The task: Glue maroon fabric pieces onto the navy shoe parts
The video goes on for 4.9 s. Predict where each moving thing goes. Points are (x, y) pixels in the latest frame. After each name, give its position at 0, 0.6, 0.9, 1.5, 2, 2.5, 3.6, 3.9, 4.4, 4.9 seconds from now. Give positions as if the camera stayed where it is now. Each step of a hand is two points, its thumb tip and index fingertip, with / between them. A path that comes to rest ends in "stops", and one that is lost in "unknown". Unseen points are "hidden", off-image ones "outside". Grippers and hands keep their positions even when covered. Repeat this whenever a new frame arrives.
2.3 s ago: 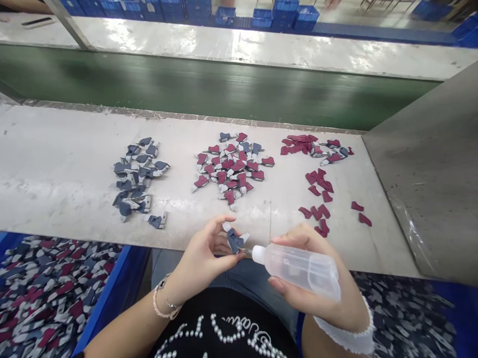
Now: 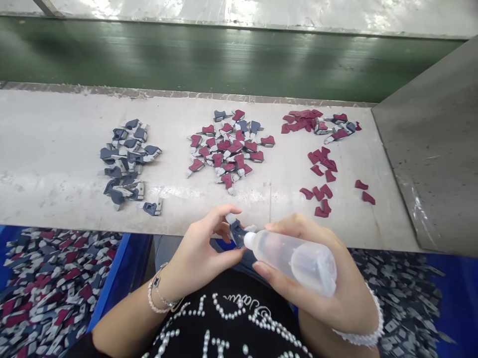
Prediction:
clear plastic glue bottle: (293, 261) (295, 266) (300, 260) (296, 266) (297, 273) (299, 278) (279, 196) (260, 181) (252, 180) (252, 180)
navy and grey shoe part: (238, 231) (241, 232) (239, 231) (238, 229) (237, 226) (238, 225) (222, 220) (225, 218) (232, 218) (239, 222)
maroon fabric piece: (318, 193) (318, 193) (318, 193) (318, 193) (318, 193) (318, 193) (318, 193) (318, 193) (312, 193) (286, 212)
left hand: (245, 248)/(242, 211) (243, 251)/(244, 214) (244, 248)/(243, 212) (241, 245)/(241, 211) (239, 237)/(237, 211) (240, 237)/(237, 211) (239, 231)/(222, 217) (234, 224)/(225, 215) (237, 224)/(231, 217) (245, 227)/(238, 219)
right hand: (257, 261)/(267, 247) (259, 270)/(269, 255) (265, 264)/(277, 249) (260, 268)/(272, 258) (258, 274)/(269, 263) (257, 273)/(269, 259) (274, 204)/(281, 180) (253, 189)/(250, 171) (304, 191)/(308, 191) (282, 213)/(280, 212)

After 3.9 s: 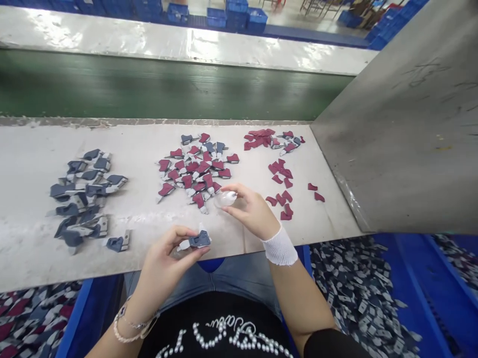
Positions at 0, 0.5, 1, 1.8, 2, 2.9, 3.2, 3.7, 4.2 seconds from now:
navy and grey shoe part: (197, 240) (204, 239) (211, 242) (208, 240) (207, 239) (209, 247) (206, 245) (207, 259) (208, 262)
maroon fabric piece: (281, 200) (275, 201) (252, 223) (209, 245) (207, 244) (207, 253) (204, 252) (205, 266) hidden
left hand: (206, 245)/(197, 237) (210, 243)/(204, 238) (217, 246)/(210, 239) (214, 246)/(206, 243) (215, 246)/(206, 242) (217, 256)/(206, 255) (212, 255)/(204, 256) (211, 261)/(211, 256) (216, 273)/(209, 264)
right hand: (222, 207)/(217, 190) (269, 200)/(273, 200) (249, 224)/(249, 224) (217, 238)/(220, 243) (215, 236)/(220, 242) (213, 241)/(212, 247) (213, 240)/(210, 249) (217, 260)/(204, 267) (218, 269)/(201, 264)

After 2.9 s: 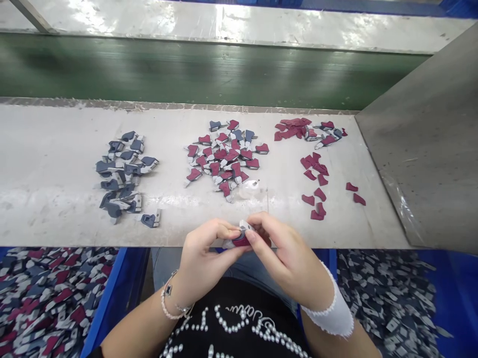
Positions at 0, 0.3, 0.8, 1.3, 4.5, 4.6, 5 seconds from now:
clear plastic glue bottle: (249, 188) (249, 188) (249, 188) (249, 188) hidden (307, 244) (291, 257)
navy and grey shoe part: (240, 235) (237, 233) (239, 246) (239, 249) hidden hidden hidden
maroon fabric piece: (240, 241) (237, 239) (239, 253) hidden hidden hidden hidden
left hand: (246, 245)/(237, 243) (242, 244)/(235, 243) (241, 250)/(242, 244) (246, 262)/(240, 252) unknown
right hand: (246, 230)/(243, 236) (246, 229)/(242, 237) (251, 250)/(237, 254) (251, 259)/(233, 250) unknown

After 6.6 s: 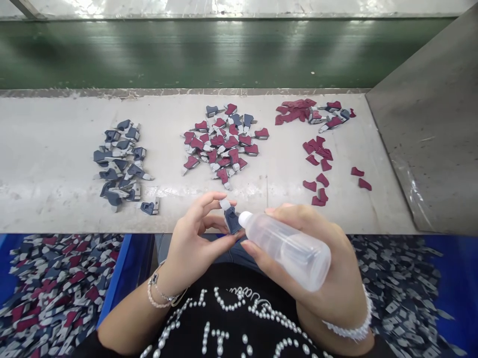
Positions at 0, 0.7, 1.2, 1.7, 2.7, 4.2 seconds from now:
clear plastic glue bottle: (288, 249) (281, 253) (283, 253) (286, 252) (288, 245) (298, 248)
left hand: (243, 236)/(227, 196) (239, 235)/(226, 196) (239, 236)/(227, 198) (238, 235)/(229, 197) (231, 226)/(221, 193) (235, 229)/(218, 196)
right hand: (246, 244)/(259, 234) (238, 251)/(257, 242) (241, 253)/(258, 241) (243, 253)/(265, 248) (248, 241)/(267, 238) (251, 244)/(271, 234)

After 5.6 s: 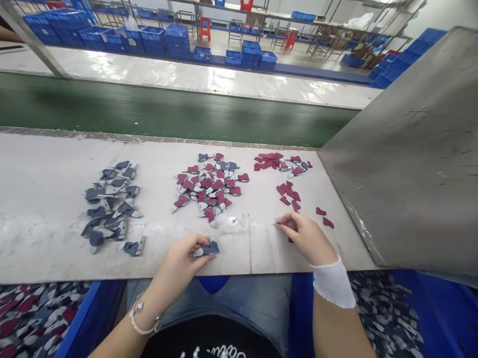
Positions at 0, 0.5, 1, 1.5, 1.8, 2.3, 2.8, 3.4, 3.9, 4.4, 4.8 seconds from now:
navy and grey shoe part: (208, 249) (216, 255) (220, 256) (218, 256) (220, 259) (220, 266) (219, 271) (219, 270) (217, 280) (219, 268) hidden
maroon fabric piece: (282, 223) (229, 262) (222, 261) (219, 260) (220, 265) (220, 270) (220, 276) (220, 274) (217, 274) (216, 273) hidden
navy and grey shoe part: (128, 209) (128, 209) (128, 209) (128, 209) (128, 209) (128, 209) (128, 209) (128, 209) (128, 209) (128, 209) (147, 216)
left hand: (211, 253)/(209, 248) (219, 262)/(216, 252) (224, 270)/(219, 255) (223, 269)/(221, 256) (222, 273)/(221, 259) (224, 276)/(223, 263) (225, 290)/(220, 273) (221, 284)/(217, 270) (225, 287)/(216, 284) (224, 275)/(214, 272) (196, 196)/(194, 179)
right hand: (276, 223)/(278, 226) (231, 260)/(232, 260) (226, 254)/(234, 261) (225, 254)/(228, 249) (227, 257)/(222, 253) (226, 258)/(225, 268) (230, 269)/(223, 269) (226, 274)/(217, 268) (233, 283)/(211, 268) (229, 274)/(208, 261) (237, 234)/(238, 220)

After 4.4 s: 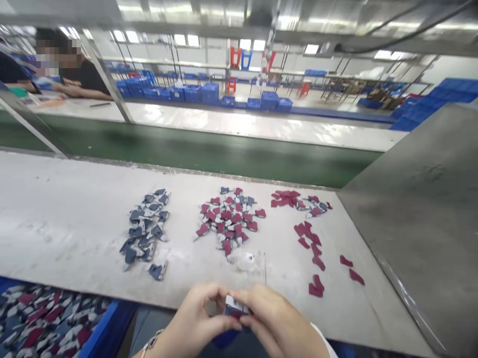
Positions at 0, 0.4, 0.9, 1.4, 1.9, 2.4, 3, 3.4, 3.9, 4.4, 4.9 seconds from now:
clear plastic glue bottle: (245, 262) (245, 262) (249, 275) (256, 296) (268, 334) (259, 327) (269, 329) (271, 328) (274, 333) (277, 334) (279, 339)
navy and grey shoe part: (158, 232) (173, 241) (196, 255) (224, 273) (231, 301) (231, 301) (233, 303) stops
left hand: (240, 316)/(230, 310) (218, 227)/(218, 211) (171, 236)/(172, 235) (235, 295)/(226, 252) (239, 321)/(230, 276) (240, 325)/(234, 276) (240, 323)/(236, 276) (240, 319)/(235, 274) (239, 322)/(234, 275) (237, 322)/(237, 270) (238, 322)/(238, 267)
right hand: (246, 315)/(227, 295) (254, 272)/(255, 257) unknown

